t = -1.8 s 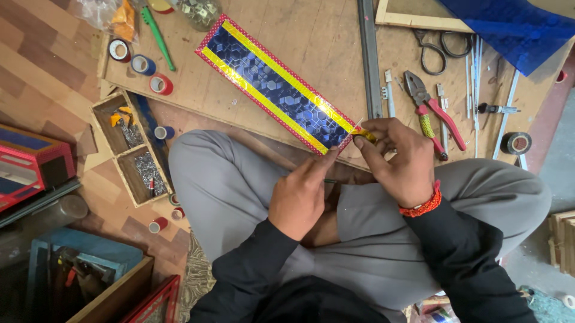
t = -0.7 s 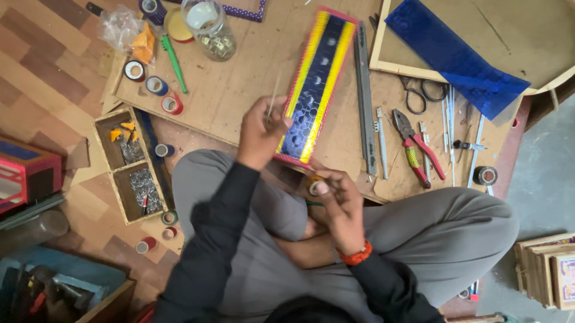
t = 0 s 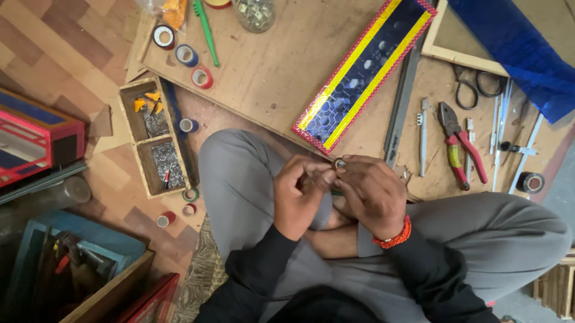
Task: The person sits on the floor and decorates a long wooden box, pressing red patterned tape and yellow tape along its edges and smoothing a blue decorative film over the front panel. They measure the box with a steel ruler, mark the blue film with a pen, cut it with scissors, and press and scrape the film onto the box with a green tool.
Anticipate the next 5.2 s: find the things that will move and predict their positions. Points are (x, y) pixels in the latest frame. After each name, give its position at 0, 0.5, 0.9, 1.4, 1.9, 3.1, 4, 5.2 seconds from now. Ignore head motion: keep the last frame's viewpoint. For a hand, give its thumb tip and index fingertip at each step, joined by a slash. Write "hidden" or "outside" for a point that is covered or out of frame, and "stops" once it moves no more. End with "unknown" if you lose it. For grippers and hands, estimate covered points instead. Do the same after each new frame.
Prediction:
decorated box with red and yellow tape: (366, 74) (366, 74) (366, 74) (366, 74) (366, 74) (366, 71) (334, 79) (343, 90)
yellow tape roll: (340, 165) (338, 157) (340, 157) (341, 157) (342, 157) (382, 96) (425, 80) hidden
left hand: (331, 171)/(328, 167) (305, 129)/(297, 128) (304, 130)/(294, 124) (302, 116)/(280, 81) (310, 176)/(324, 140) (295, 114)/(292, 105) (255, 105)/(249, 97) (280, 122)/(273, 120)
right hand: (340, 179)/(342, 171) (338, 164)/(333, 152) (338, 163)/(333, 153) (340, 163)/(340, 157) (338, 161)/(343, 153) (391, 91)/(386, 85) (431, 78)/(431, 68) (298, 165)/(294, 154)

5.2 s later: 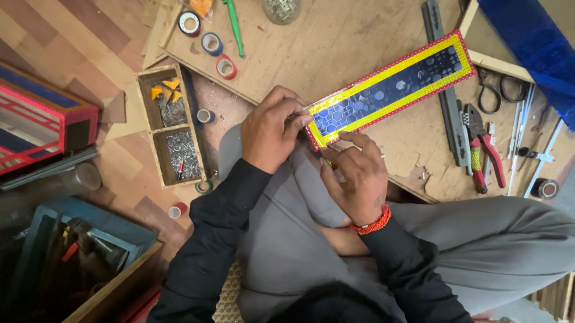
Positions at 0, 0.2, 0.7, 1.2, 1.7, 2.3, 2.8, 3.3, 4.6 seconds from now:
decorated box with red and yellow tape: (388, 90) (388, 90) (388, 90) (388, 90) (388, 90) (388, 90) (388, 90) (388, 90) (34, 29)
yellow tape roll: hidden hidden (331, 159) (334, 158) (341, 156) (339, 154) (339, 154) (351, 145) (431, 111)
thin pale cutting blade: hidden hidden (331, 83) hidden hidden hidden hidden (307, 86) (281, 50)
left hand: (308, 117)/(301, 114) (307, 117)/(300, 115) (320, 122)/(301, 72) (293, 166)/(311, 139) (298, 167)/(315, 143) (299, 169)/(312, 144) (301, 163)/(315, 146) (284, 121)/(295, 98) (37, 50)/(38, 46)
right hand: (325, 161)/(323, 149) (326, 162)/(322, 149) (326, 158)/(326, 151) (328, 156)/(334, 152) (331, 155)/(336, 146) (331, 152)/(338, 146) (332, 153)/(338, 145) (360, 143)/(366, 133) outside

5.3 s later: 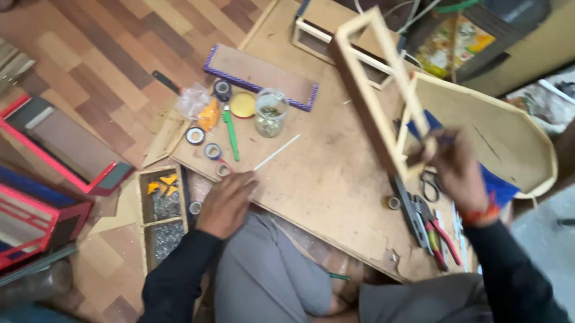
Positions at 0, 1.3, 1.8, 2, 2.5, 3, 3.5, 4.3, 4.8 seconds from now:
long bare wooden box frame: (382, 94) (353, 216) (349, 218) (348, 218) (337, 212) (339, 212) stops
blue patterned sheet: (467, 166) (361, 209) (354, 214) (353, 215) (338, 209) (340, 208) (343, 208) (336, 208) (333, 209)
long dark ruler: (409, 206) (409, 206) (409, 206) (409, 206) (409, 206) (417, 191) (405, 189) (459, 238) (438, 234)
silver glass cutter: (419, 226) (419, 226) (419, 226) (419, 226) (419, 226) (419, 226) (419, 226) (419, 226) (402, 207)
left hand: (243, 197)/(248, 180) (284, 211)/(283, 183) (283, 204)/(285, 188) (283, 205)/(284, 191) (271, 210)/(268, 197) (280, 212)/(271, 196) (290, 214)/(282, 199) (384, 248)/(393, 211) (379, 266)/(398, 226)
right hand: (421, 151)/(428, 135) (381, 242)/(378, 217) (395, 267)/(410, 247) (390, 265)/(404, 244) (385, 251)/(389, 232) (412, 239)/(413, 220) (408, 236)/(414, 212) (389, 305)/(395, 299) (400, 235)/(398, 217)

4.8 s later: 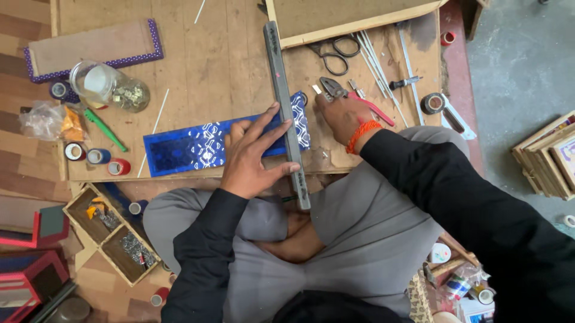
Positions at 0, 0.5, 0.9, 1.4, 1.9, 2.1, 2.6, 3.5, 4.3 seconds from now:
long dark ruler: (287, 117) (286, 113) (285, 111) (285, 110) (286, 109) (286, 109) (295, 80) (283, 65) (283, 65)
silver glass cutter: (321, 94) (367, 146) (325, 175) (312, 117) (330, 204) (327, 187) (333, 112) (309, 112) (309, 112)
left hand: (297, 172)/(291, 123) (298, 172)/(291, 124) (297, 173)/(292, 124) (298, 172)/(292, 125) (299, 173)/(293, 125) (298, 170)/(289, 120) (296, 154)/(288, 126) (289, 149)/(287, 130) (300, 137)/(291, 123)
right hand: (336, 123)/(326, 106) (349, 151)/(350, 144) (316, 175)/(316, 157) (297, 113)/(302, 108) (314, 193)/(321, 185) (302, 192)/(317, 175) (355, 129)/(333, 104) (308, 150)/(305, 142) (305, 137)/(304, 126)

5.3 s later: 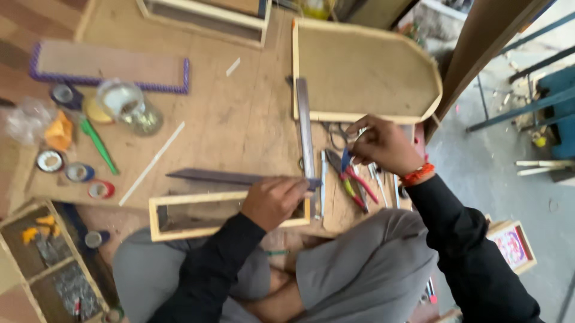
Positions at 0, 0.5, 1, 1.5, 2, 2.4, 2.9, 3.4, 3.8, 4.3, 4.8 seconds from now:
long bare wooden box frame: (229, 215) (229, 215) (229, 215) (229, 215) (240, 208) (233, 187) (238, 182) stops
blue patterned sheet: (243, 179) (240, 175) (242, 154) (263, 197) (80, 303) (86, 312) (129, 272) (126, 284) (127, 310) (127, 312) (119, 316)
green glass cutter with metal head: (277, 253) (277, 253) (277, 253) (277, 253) (277, 253) (277, 253) (272, 240) (267, 224) (286, 206) (282, 211) (282, 214)
left hand: (307, 194)/(303, 184) (304, 183)/(302, 177) (296, 150)/(284, 142) (268, 207)/(282, 176) (169, 266)/(145, 239) (153, 281)/(136, 252) (168, 262)/(165, 235) (166, 279)/(157, 238) (191, 298)/(176, 254) (195, 301)/(178, 259) (191, 301)/(172, 260)
right hand: (353, 148)/(350, 135) (362, 89)/(354, 72) (319, 159)/(316, 152) (357, 180)/(351, 173) (292, 223)/(291, 198) (296, 200)/(295, 187) (259, 252)/(244, 241) (259, 239)/(263, 211) (310, 198)/(291, 191) (305, 201)/(288, 196) (303, 209)/(287, 203)

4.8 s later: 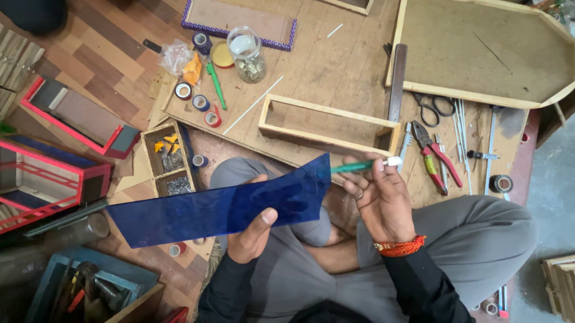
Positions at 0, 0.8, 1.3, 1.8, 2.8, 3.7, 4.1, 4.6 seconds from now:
blue patterned sheet: (221, 208) (221, 214) (215, 210) (214, 210) (219, 208) (230, 197) (212, 190) (224, 183)
green glass cutter with metal head: (361, 166) (359, 159) (358, 176) (355, 182) (357, 179) (354, 176) (377, 186) (485, 46)
small blue offcut: hidden hidden hidden hidden hidden (332, 187) (349, 179) hidden
left hand: (272, 213)/(263, 180) (270, 222)/(263, 188) (264, 217)/(254, 182) (260, 215)/(250, 181) (265, 218)/(255, 183) (260, 201)/(256, 171) (248, 189)/(246, 164) (275, 180)/(272, 156)
right hand: (382, 164)/(368, 157) (391, 158)/(372, 152) (383, 171)/(365, 161) (383, 173)/(363, 166) (385, 169)/(365, 162) (330, 174)/(333, 181) (356, 170)/(362, 179) (472, 6)/(454, 18)

